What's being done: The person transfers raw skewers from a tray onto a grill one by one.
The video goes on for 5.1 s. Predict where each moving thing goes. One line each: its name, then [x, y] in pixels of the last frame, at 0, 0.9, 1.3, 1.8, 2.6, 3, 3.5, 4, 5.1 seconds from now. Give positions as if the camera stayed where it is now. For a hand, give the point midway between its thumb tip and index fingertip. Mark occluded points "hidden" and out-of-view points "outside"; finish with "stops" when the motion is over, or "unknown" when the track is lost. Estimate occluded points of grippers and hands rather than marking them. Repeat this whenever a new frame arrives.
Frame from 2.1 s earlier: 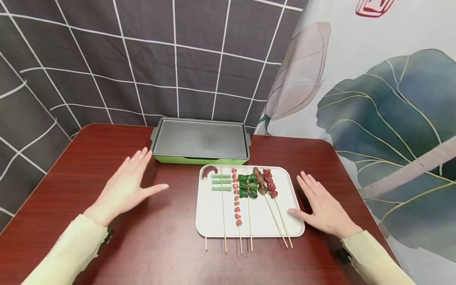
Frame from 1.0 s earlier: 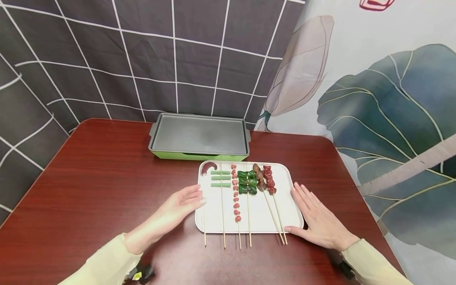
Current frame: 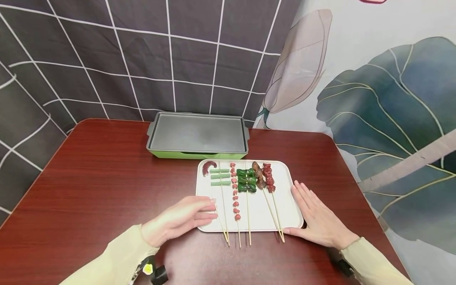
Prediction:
octopus tentacle skewer: [207, 176] [202, 173] [206, 174] [190, 145] [161, 126] [158, 124] stops
left hand: [215, 202] [210, 208] [207, 215] [190, 190] [160, 156] [156, 156] [136, 144] [159, 155] [210, 197]

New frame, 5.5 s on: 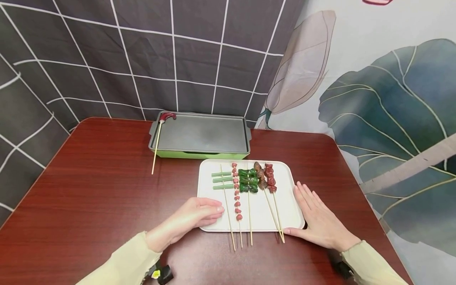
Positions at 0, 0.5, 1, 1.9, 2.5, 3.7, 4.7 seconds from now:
green bean skewer: [224, 187] [225, 186] [224, 186] [223, 184] [217, 171] [187, 130] [179, 129]
left hand: [224, 209] [227, 213] [229, 211] [222, 218] [213, 211] [185, 166] [180, 152]

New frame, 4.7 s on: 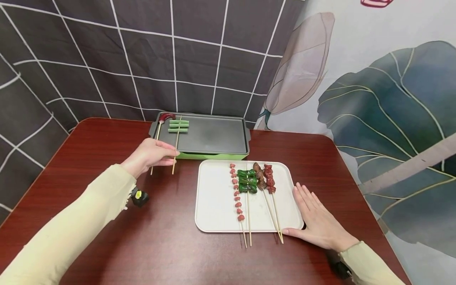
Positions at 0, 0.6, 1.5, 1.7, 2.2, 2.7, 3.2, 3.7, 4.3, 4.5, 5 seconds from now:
left hand: [180, 152] [177, 154] [197, 173] [201, 178] [218, 197] [236, 215] [242, 220] [243, 220] [251, 229] [249, 229] [245, 230]

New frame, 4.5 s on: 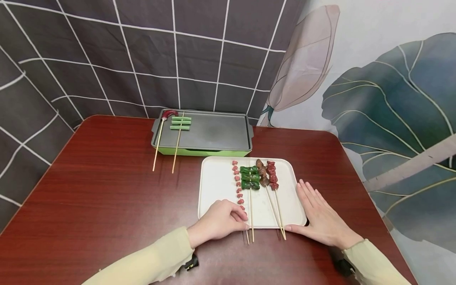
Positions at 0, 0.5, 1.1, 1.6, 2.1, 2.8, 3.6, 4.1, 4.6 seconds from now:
skewer of small pink meat pieces: [239, 196] [239, 195] [238, 192] [232, 192] [225, 189] [215, 172] [200, 132] [194, 136] [192, 135]
left hand: [251, 226] [247, 226] [242, 223] [231, 218] [218, 222] [205, 207] [199, 164] [194, 158] [193, 158]

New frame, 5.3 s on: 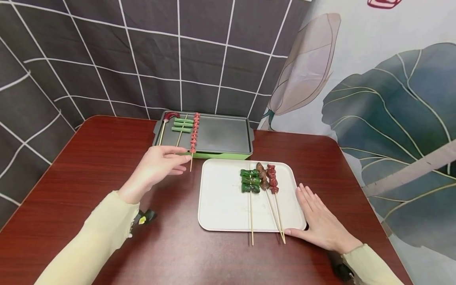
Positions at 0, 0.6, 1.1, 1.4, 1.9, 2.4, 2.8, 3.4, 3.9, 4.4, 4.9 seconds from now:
green pepper skewer: [251, 187] [251, 187] [251, 187] [251, 187] [251, 187] [251, 187] [250, 185] [249, 186] [250, 187] [247, 185] [235, 175]
left hand: [190, 156] [209, 178] [233, 199] [245, 209] [254, 215] [257, 216] [256, 216] [253, 216] [252, 217] [247, 218] [231, 212]

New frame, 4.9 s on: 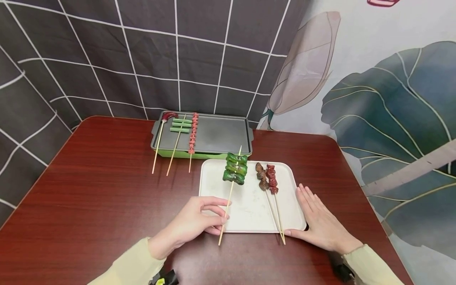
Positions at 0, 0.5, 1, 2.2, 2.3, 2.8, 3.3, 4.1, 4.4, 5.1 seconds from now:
green pepper skewer: [234, 176] [220, 157] [216, 146] [209, 127] [208, 129] [208, 132] stops
left hand: [231, 213] [217, 194] [214, 183] [211, 149] [210, 149] [210, 151] [207, 151] [230, 175] [242, 190] [265, 207]

